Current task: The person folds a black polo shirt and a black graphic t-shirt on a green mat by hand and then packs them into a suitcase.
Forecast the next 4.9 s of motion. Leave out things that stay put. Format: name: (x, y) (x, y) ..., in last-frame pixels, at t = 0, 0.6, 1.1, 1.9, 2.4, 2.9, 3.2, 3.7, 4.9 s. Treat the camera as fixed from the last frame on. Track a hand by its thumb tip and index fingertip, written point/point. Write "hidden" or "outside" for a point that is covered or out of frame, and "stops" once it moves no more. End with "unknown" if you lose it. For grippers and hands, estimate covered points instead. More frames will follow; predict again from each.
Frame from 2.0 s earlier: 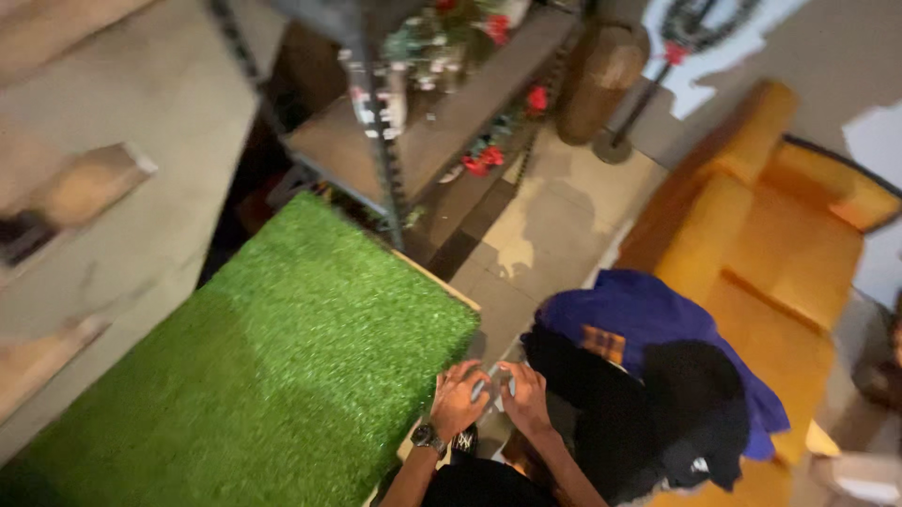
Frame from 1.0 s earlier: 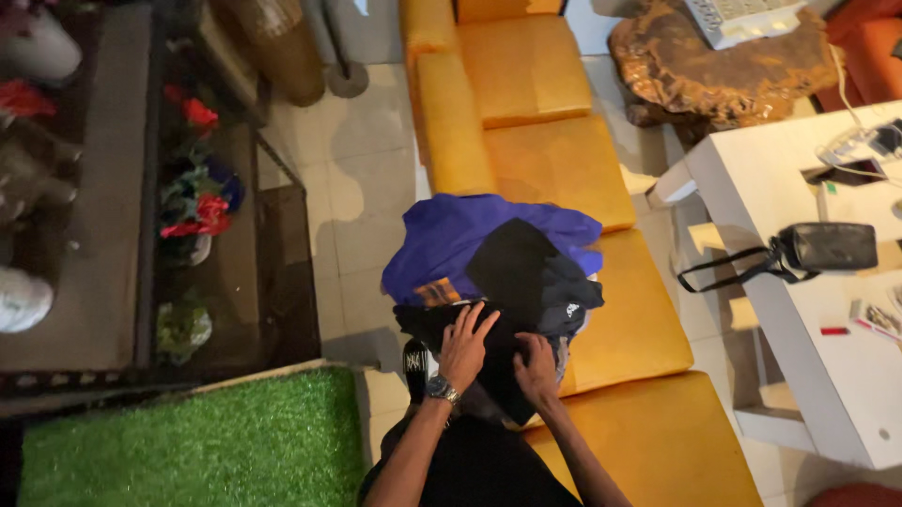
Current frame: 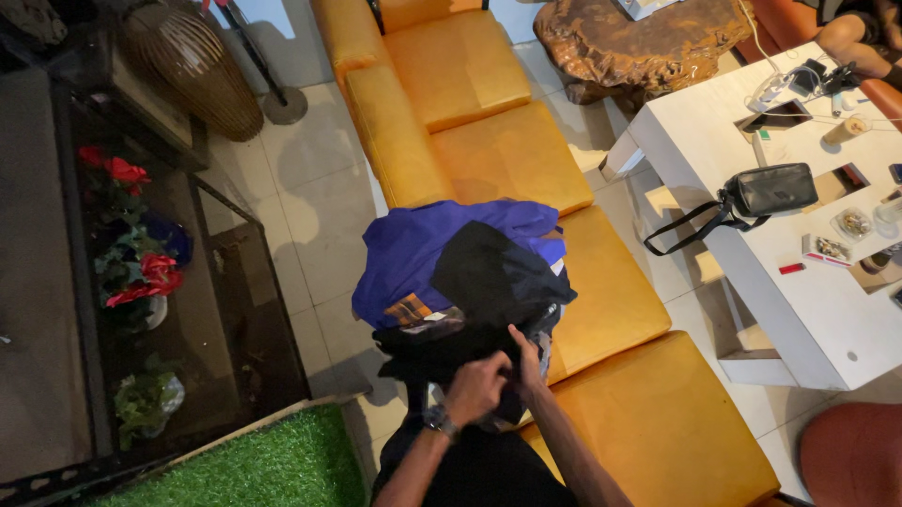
black graphic t-shirt: (479, 313) (485, 316) (482, 331) (421, 360) (322, 440) outside outside outside outside
left hand: (500, 376)/(504, 369) (474, 329)/(463, 323) (477, 327)/(471, 324) (375, 328)/(378, 320) (241, 450)/(260, 425) outside outside outside outside
right hand: (514, 330)/(504, 335) (511, 341)/(518, 334) (493, 345)/(494, 333) (476, 336)/(466, 284) (312, 382)/(298, 376) outside outside outside outside

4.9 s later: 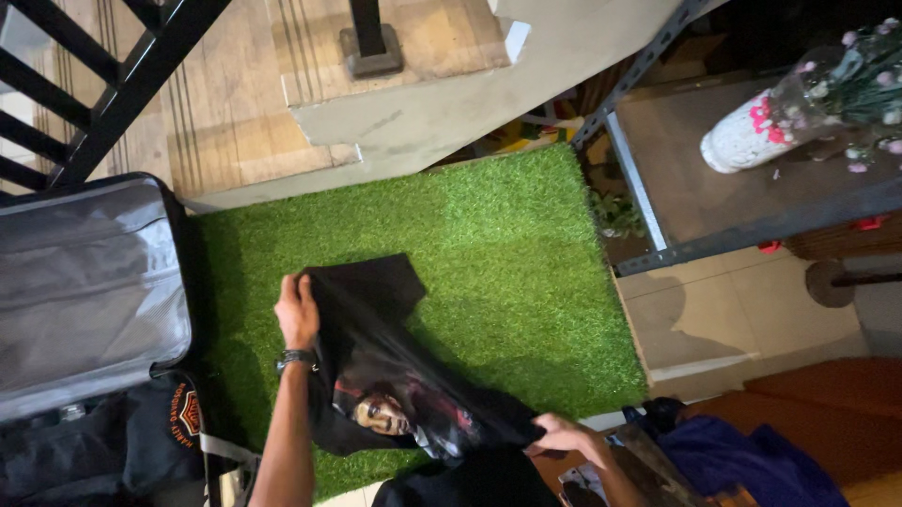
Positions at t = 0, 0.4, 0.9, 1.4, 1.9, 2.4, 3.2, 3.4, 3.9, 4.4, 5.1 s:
black graphic t-shirt: (402, 383) (418, 363) (425, 316) (425, 309) (423, 304) (419, 294) (443, 311) (440, 321) (437, 344) (432, 330) (440, 321)
left hand: (304, 279)/(301, 277) (219, 289)/(219, 288) (254, 279)/(251, 284) (256, 246)/(249, 253) (282, 313)/(253, 313) (265, 404)/(279, 403) (304, 434)/(281, 435) (302, 441)/(277, 436) (267, 442)/(276, 442) (255, 447)/(269, 441) (273, 471)/(274, 473)
right hand: (525, 454)/(531, 421) (572, 306)/(582, 286) (539, 210)/(549, 200) (545, 185)/(545, 176) (548, 229)/(562, 208) (574, 315)/(596, 318) (601, 351)/(629, 338) (564, 324)/(576, 304) (305, 314)/(294, 311) (295, 311)/(293, 308) (316, 346)/(303, 334)

